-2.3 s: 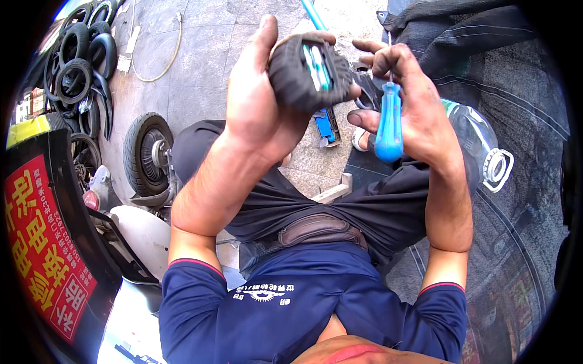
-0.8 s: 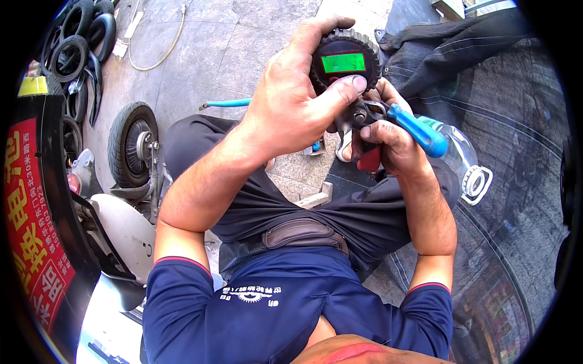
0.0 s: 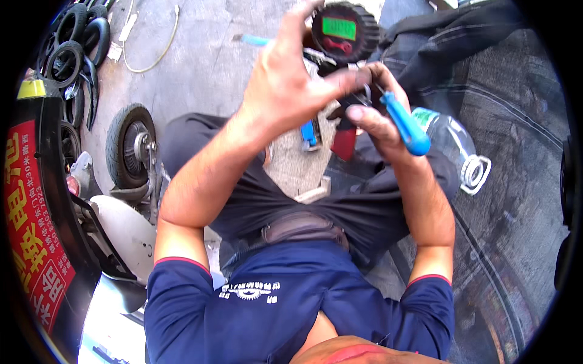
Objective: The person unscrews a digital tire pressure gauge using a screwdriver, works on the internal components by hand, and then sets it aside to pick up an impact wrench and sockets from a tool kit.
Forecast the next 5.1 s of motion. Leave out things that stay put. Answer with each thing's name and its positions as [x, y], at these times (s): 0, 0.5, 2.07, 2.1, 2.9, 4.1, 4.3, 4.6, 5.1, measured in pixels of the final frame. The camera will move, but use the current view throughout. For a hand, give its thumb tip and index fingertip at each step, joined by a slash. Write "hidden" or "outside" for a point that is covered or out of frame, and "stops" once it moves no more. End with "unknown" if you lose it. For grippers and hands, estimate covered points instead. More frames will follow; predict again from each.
digital tire pressure gauge with blue hose: [344, 44] [304, 47] [313, 67] [316, 66] [331, 77] [340, 47] [343, 47] [366, 63] [253, 68]
black battery cover: hidden hidden [368, 71] [368, 69] [350, 62] hidden hidden hidden hidden
left hand: [355, 67]/outside [322, 54]/outside [252, 57]/[350, 44] [253, 56]/[352, 44] [267, 63]/[349, 60] [340, 69]/[322, 0] [333, 62]/[318, 2] [348, 55]/[306, 8] [260, 34]/[253, 27]
right hand: [354, 107]/[355, 79] [318, 120]/[316, 116] [389, 83]/[390, 53] [389, 82]/[391, 51] [372, 74]/[383, 55] [334, 106]/[323, 113] [335, 95]/[331, 103] [352, 60]/[339, 55] [313, 125]/[320, 120]

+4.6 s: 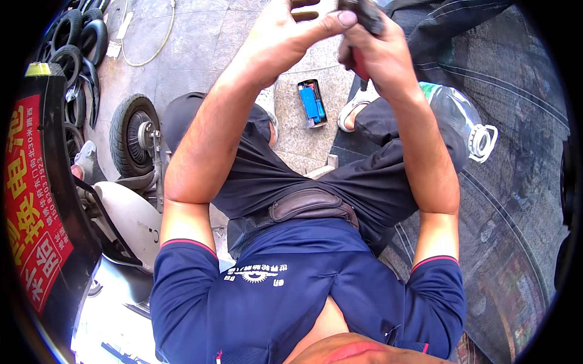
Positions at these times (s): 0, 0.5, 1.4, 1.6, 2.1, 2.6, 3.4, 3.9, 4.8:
digital tire pressure gauge with blue hose: [361, 23] [252, 38] [148, 59] [93, 142] [32, 164] hidden hidden hidden hidden
left hand: [341, 12]/outside [257, 6]/[250, 3] [150, 92]/[148, 96] [86, 235]/[123, 180] unknown
right hand: [346, 20]/[334, 19] [316, 104]/[323, 100] unknown

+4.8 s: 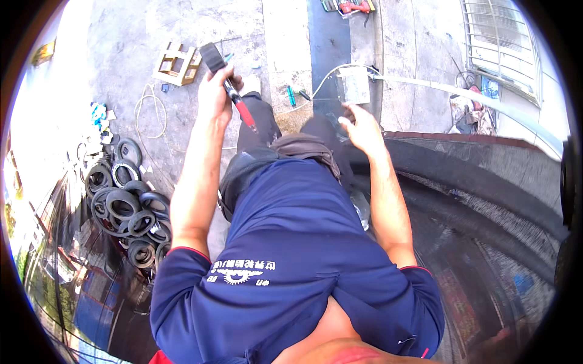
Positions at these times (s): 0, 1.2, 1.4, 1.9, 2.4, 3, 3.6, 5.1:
digital tire pressure gauge with blue hose: [217, 66] outside outside outside outside outside outside outside
red cordless impact wrench: [353, 7] [353, 7] [353, 7] [353, 7] [353, 10] [340, 6] [342, 9] outside
green tray of sockets: [332, 5] [332, 5] [332, 5] [332, 5] [332, 5] [332, 5] [336, 6] outside
left hand: [227, 66]/[226, 67] outside outside outside outside outside outside outside
right hand: [342, 120]/[344, 104] [367, 4]/[371, 4] outside [345, 4]/outside [356, 18]/[348, 9] [343, 14]/[334, 2] [341, 15]/[334, 2] outside

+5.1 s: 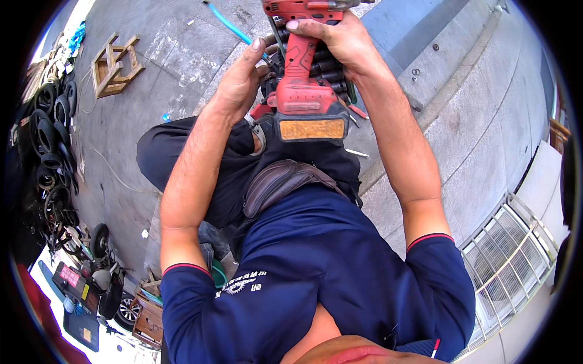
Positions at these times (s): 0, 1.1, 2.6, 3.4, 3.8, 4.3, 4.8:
digital tire pressure gauge with blue hose: [267, 82] [231, 53] [113, 91] [133, 214] [127, 221] [164, 247] [187, 256]
red cordless impact wrench: [301, 68] [196, 102] [107, 146] [157, 251] [156, 248] [193, 272] [219, 278]
green tray of sockets: [323, 68] [225, 80] [116, 109] [143, 222] [138, 223] [172, 249] [192, 259]
wooden-handled hammer: [413, 102] [413, 102] [388, 112] [316, 111] [323, 93] [214, 108] [191, 131]
L-shaped metal wrench: [357, 153] [351, 158] [395, 106] [317, 112] [268, 113] [213, 119] [203, 139]
straight metal rod: [335, 109] [335, 109] [335, 109] hidden hidden [225, 101] hidden
green spray bottle: [218, 182] [218, 182] [218, 182] [218, 182] [218, 182] [218, 182] [209, 171]
left hand: [255, 39]/[276, 41] [178, 75]/[198, 56] [83, 140]/[86, 115] [130, 252]/[131, 242] [129, 253]/[129, 243] [166, 278]/[166, 269] [189, 290]/[192, 282]
right hand: [290, 22]/[291, 9] [336, 152]/[335, 146] [383, 114]/[391, 114] [326, 134]/[320, 112] [327, 121]/[330, 117] [224, 117]/[208, 111] [213, 139]/[208, 134]

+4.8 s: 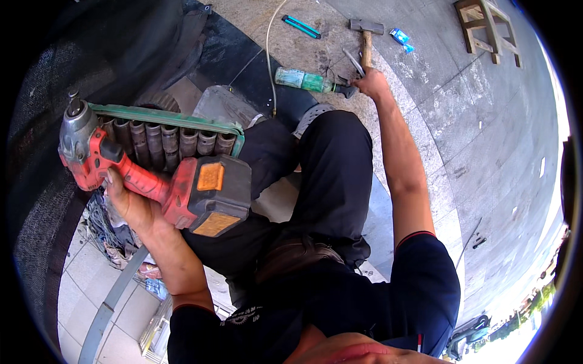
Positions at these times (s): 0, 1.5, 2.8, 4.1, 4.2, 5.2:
digital tire pressure gauge with blue hose: [162, 103] [232, 51] hidden hidden hidden hidden
red cordless impact wrench: [150, 180] [188, 113] hidden hidden hidden hidden
green tray of sockets: [166, 136] [218, 81] hidden hidden hidden hidden
L-shaped metal wrench: [353, 62] [299, 18] hidden hidden hidden hidden
green spray bottle: [312, 82] [303, 5] hidden hidden hidden hidden
left hand: [105, 172]/[117, 136] [174, 108]/[198, 80] unknown
right hand: [353, 83]/[359, 73] [306, 33]/[307, 32] unknown

